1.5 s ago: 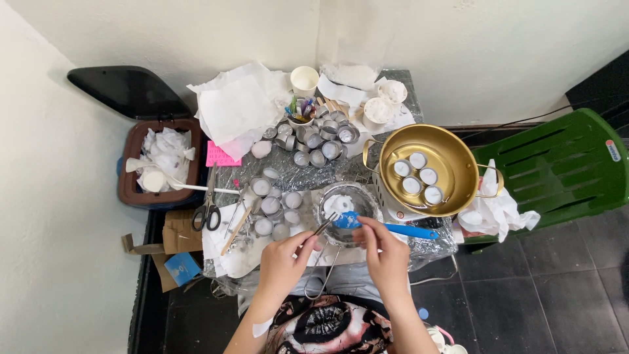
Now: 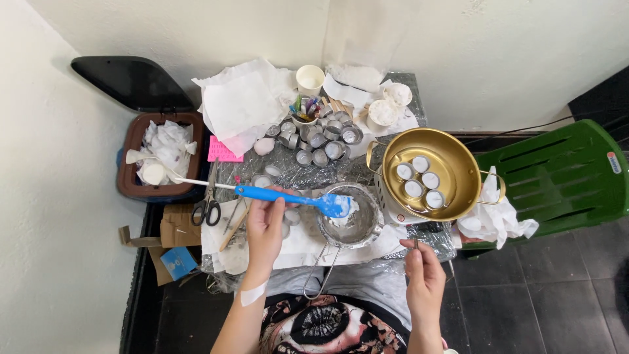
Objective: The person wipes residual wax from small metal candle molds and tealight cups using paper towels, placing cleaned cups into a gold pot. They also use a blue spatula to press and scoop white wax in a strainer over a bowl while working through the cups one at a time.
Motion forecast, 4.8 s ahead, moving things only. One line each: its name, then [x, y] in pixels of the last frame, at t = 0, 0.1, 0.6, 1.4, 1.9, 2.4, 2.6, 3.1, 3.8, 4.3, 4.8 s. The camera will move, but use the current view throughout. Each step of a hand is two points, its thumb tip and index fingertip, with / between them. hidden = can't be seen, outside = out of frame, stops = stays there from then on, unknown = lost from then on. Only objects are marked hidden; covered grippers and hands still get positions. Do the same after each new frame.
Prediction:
blue spatula: [298, 200] [290, 200] [295, 207] [282, 221] [272, 226] [276, 226] [276, 228] [279, 228] stops
metal tweezers: [416, 245] [415, 243] [410, 243] [453, 200] [433, 194] [431, 194] [429, 193] [438, 195] [414, 243] [418, 245] [413, 239]
metal tealight cup: [414, 189] [414, 189] [414, 189] [414, 189] [414, 189] [414, 189] [414, 189] [422, 190] [397, 238] [403, 242] [398, 231]
left hand: [281, 201]/[280, 190] [273, 204]/[273, 194] [254, 212]/[260, 199] [251, 233]/[251, 225] [242, 239]/[240, 232] [246, 239]/[244, 232] [246, 239]/[245, 232] [248, 239]/[248, 232] [252, 238]/[252, 231] stops
right hand: [414, 253]/[404, 243] [413, 252]/[404, 242] [407, 253]/[398, 243] [459, 202]/[464, 193] [435, 196]/[435, 194] [433, 196]/[432, 194] [434, 197]/[432, 194] [443, 198]/[441, 193] [430, 253]/[417, 242] [431, 256]/[419, 245] [433, 252]/[419, 236]

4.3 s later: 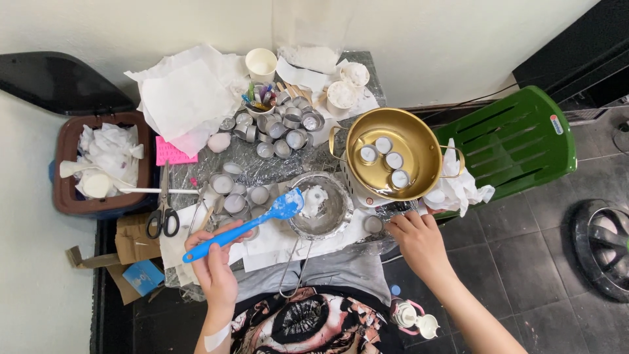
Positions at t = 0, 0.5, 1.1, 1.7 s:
metal tweezers: [387, 225] [382, 221] [333, 216] [342, 206]
metal tealight cup: [372, 224] [367, 215] [319, 204] [328, 196]
right hand: [400, 234]/[388, 225] [401, 231]/[387, 217] [338, 220]/[337, 215] [348, 213]/[342, 209]

